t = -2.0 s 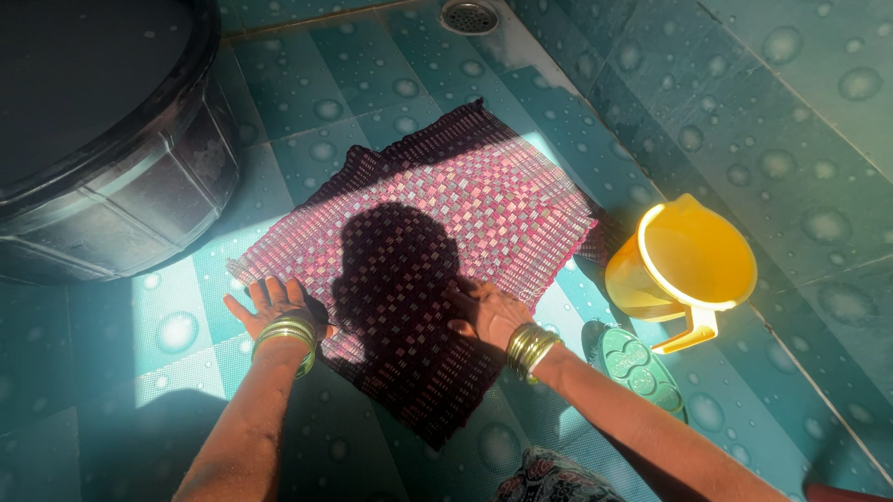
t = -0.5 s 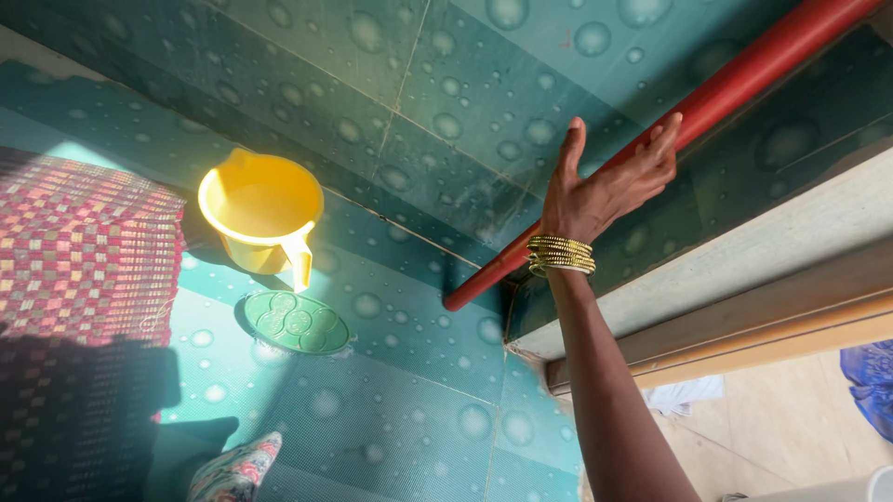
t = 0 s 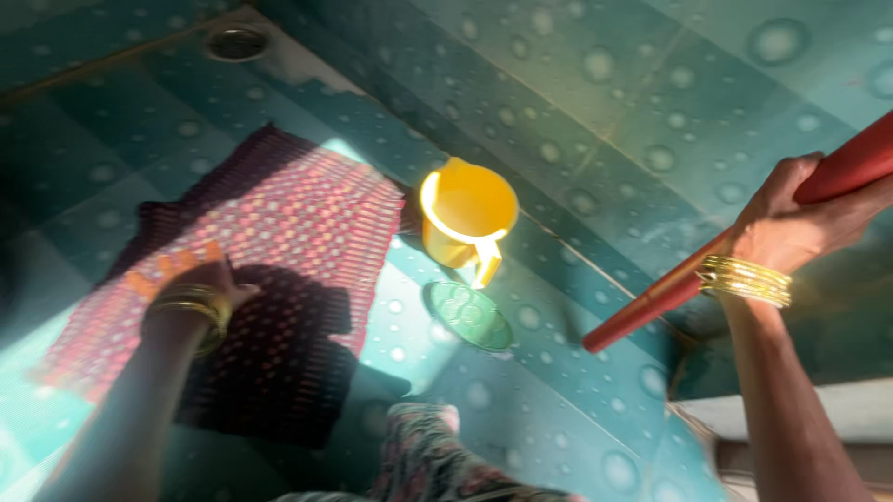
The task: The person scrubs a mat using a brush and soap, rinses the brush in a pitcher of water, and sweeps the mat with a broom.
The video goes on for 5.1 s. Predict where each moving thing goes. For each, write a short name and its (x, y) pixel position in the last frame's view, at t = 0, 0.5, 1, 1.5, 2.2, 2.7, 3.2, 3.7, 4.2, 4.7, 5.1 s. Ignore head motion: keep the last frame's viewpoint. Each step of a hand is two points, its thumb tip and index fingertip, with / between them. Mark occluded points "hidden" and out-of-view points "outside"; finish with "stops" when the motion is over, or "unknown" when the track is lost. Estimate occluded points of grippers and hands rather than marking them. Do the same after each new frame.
pink and maroon woven mat: (251, 286) (251, 286) (251, 286) (251, 286) (248, 292) (225, 301) (207, 315) (210, 321) (208, 317) (200, 325) (202, 324)
grass broom with red handle: (830, 174) (308, 205) (345, 283) (340, 246) (293, 254) (282, 324) (306, 255) (330, 248) (308, 247) (300, 255) (328, 230)
left hand: (255, 290)/(207, 245) (178, 404)/(112, 374) (198, 405)/(107, 374) (186, 398)/(89, 384) (109, 406)/(82, 427) (195, 431)/(80, 406) (194, 444)/(71, 418) (191, 444)/(65, 416) (180, 442)/(91, 405) (169, 440)/(79, 380) (171, 447)/(80, 383)
right hand: (755, 153)/(857, 136) (348, 298)/(353, 244) (358, 312)/(361, 278) (348, 285)/(362, 249) (309, 283)/(319, 254) (295, 330)/(293, 295) (310, 286)/(324, 250) (329, 282)/(344, 249) (304, 282)/(321, 245) (292, 296)/(312, 259) (310, 265)/(333, 239)

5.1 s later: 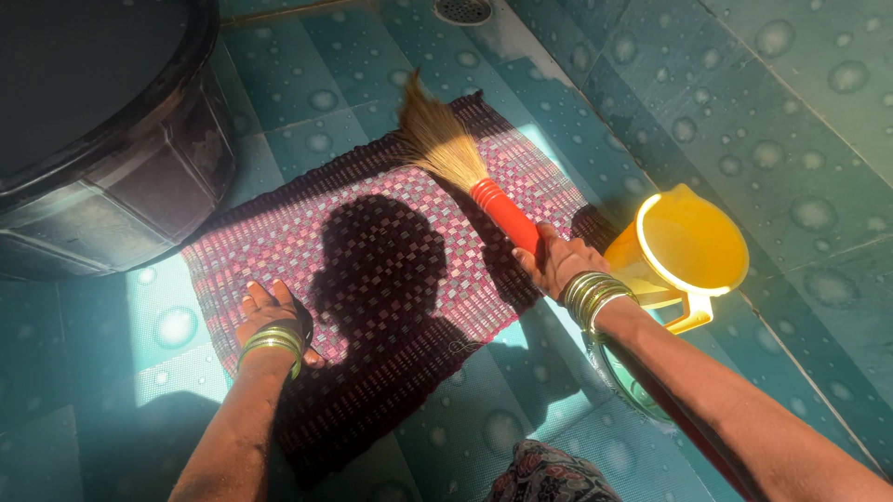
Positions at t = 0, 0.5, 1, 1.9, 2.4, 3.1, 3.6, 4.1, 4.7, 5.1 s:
pink and maroon woven mat: (384, 272) (382, 275) (386, 262) (360, 267) (362, 254) (358, 242) (346, 231) (347, 232) (355, 267) (355, 256)
grass broom with red handle: (509, 220) (515, 249) (527, 277) (504, 263) (526, 294) (582, 249) (614, 248) (557, 217) (495, 314) (580, 220)
left hand: (323, 370)/(274, 282) (327, 358)/(268, 293) (290, 324)/(244, 301) (417, 323)/(365, 260) (407, 308)/(364, 239) (413, 300)/(420, 274) (332, 259)/(324, 273) (338, 267)/(336, 279) (465, 341)/(440, 308) (325, 358)/(260, 302)
right hand: (509, 257)/(534, 237) (526, 293)/(550, 266) (546, 332)/(566, 292) (523, 303)/(543, 259) (553, 328)/(572, 283) (591, 301)/(616, 258) (611, 297)/(641, 263) (571, 253)/(595, 223) (525, 349)/(526, 293) (577, 268)/(605, 232)

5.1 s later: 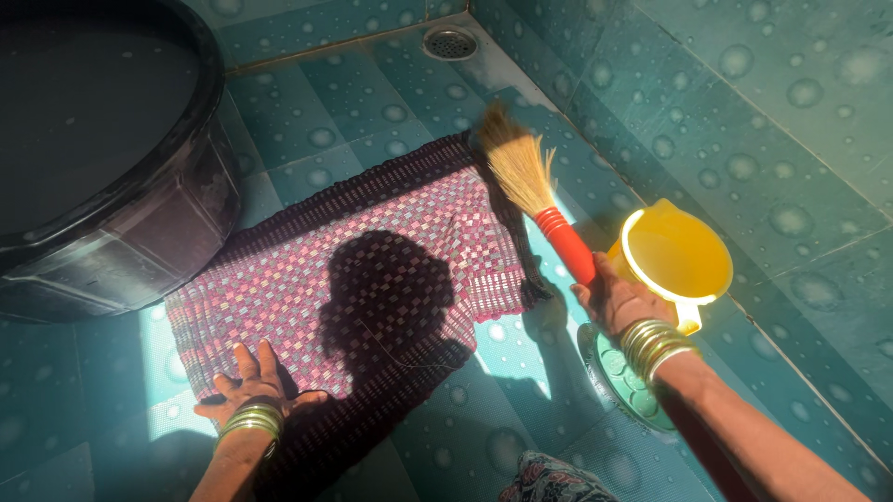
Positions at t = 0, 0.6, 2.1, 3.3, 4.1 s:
grass broom with red handle: (568, 247) (521, 280) (537, 232) (473, 274) (545, 288)
left hand: (330, 394)/(264, 342) (338, 402)/(282, 333) (347, 408)/(292, 327) stops
right hand: (568, 294)/(593, 257) (542, 331)/(554, 284) (537, 275)/(558, 241) (489, 319)/(507, 274) (550, 323)/(568, 289)

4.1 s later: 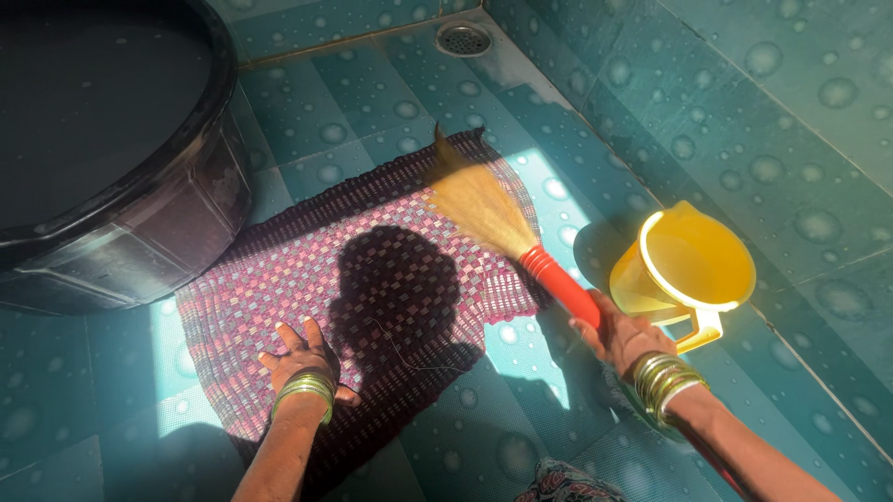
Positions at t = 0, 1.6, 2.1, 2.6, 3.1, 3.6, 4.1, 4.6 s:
pink and maroon woven mat: (360, 293) (364, 292) (364, 292) (364, 292) (364, 292) (363, 287) (386, 264) (396, 224)
grass broom with red handle: (562, 287) outside outside outside (874, 467) stops
left hand: (360, 398)/(306, 315) (360, 400)/(310, 314) (363, 404)/(312, 322) (362, 402)/(318, 320) (326, 357)/(281, 322) (245, 344)/(188, 328) (226, 302)/(188, 313) (295, 277)/(306, 298)
right hand: (568, 323)/(586, 289) outside unknown

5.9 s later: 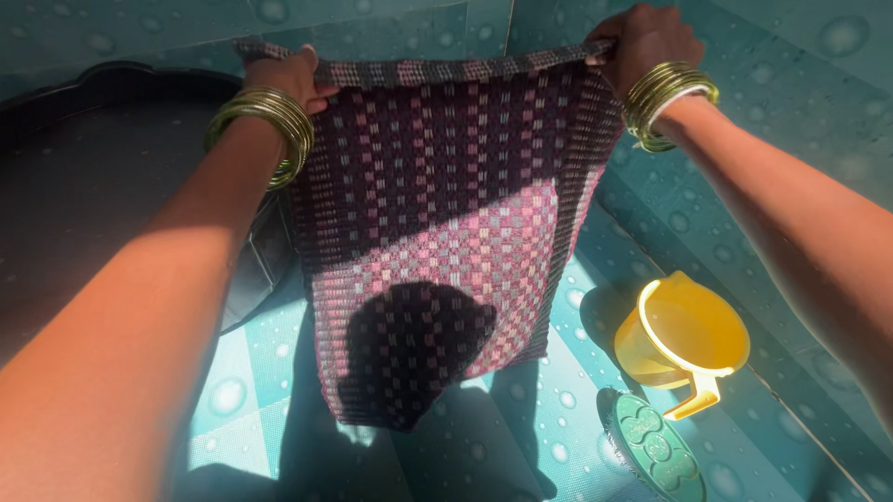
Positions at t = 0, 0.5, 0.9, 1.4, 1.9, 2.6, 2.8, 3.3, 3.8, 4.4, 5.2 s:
pink and maroon woven mat: (440, 230) (456, 46) (430, 267) (426, 226) (428, 268) (430, 53) (432, 62) (432, 280) (423, 299) stops
green oval scrub brush: (657, 448) (657, 448) (657, 448) (657, 448) (657, 448) (657, 448) (657, 448) (657, 448) (657, 448) (611, 406) (676, 320)
left hand: (301, 40)/(308, 70) (266, 16)/(285, 81) (349, 360)/(345, 379) (333, 305)/(335, 324) (335, 326)/(342, 324) outside (253, 4)/(266, 34) (320, 385)/(315, 407) (289, 411)/(251, 399) (356, 430)/(322, 378) (422, 440)/(405, 364)

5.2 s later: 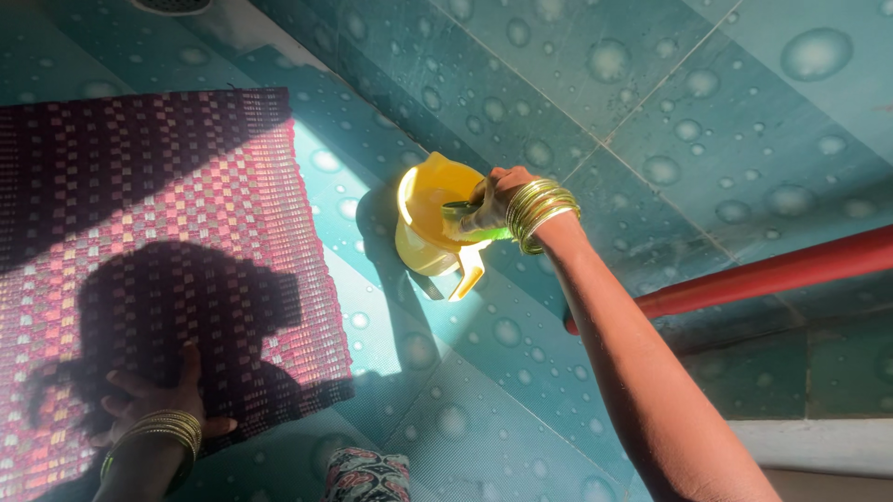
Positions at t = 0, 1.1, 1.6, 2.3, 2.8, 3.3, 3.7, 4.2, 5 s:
pink and maroon woven mat: (133, 265) (133, 265) (133, 265) (133, 265) (141, 270) (156, 266) (169, 267) stops
green oval scrub brush: (473, 222) hidden (447, 220) (66, 330) (72, 295) (42, 294) (84, 292) (135, 269) (171, 324)
left hand: (238, 425)/(191, 347) (249, 422)/(201, 341) (222, 412)/(170, 351) outside outside (94, 472)/(23, 469) (95, 468)/(19, 454) (92, 464)/(26, 467) (87, 468)/(33, 472)
right hand: (459, 229)/(480, 198) (439, 233)/(432, 224) (444, 228)/(449, 204) (160, 330)/(124, 280) (131, 315)/(82, 285) (95, 326)/(35, 287) (126, 327)/(66, 293) (184, 302)/(126, 271) (223, 348)/(180, 336)

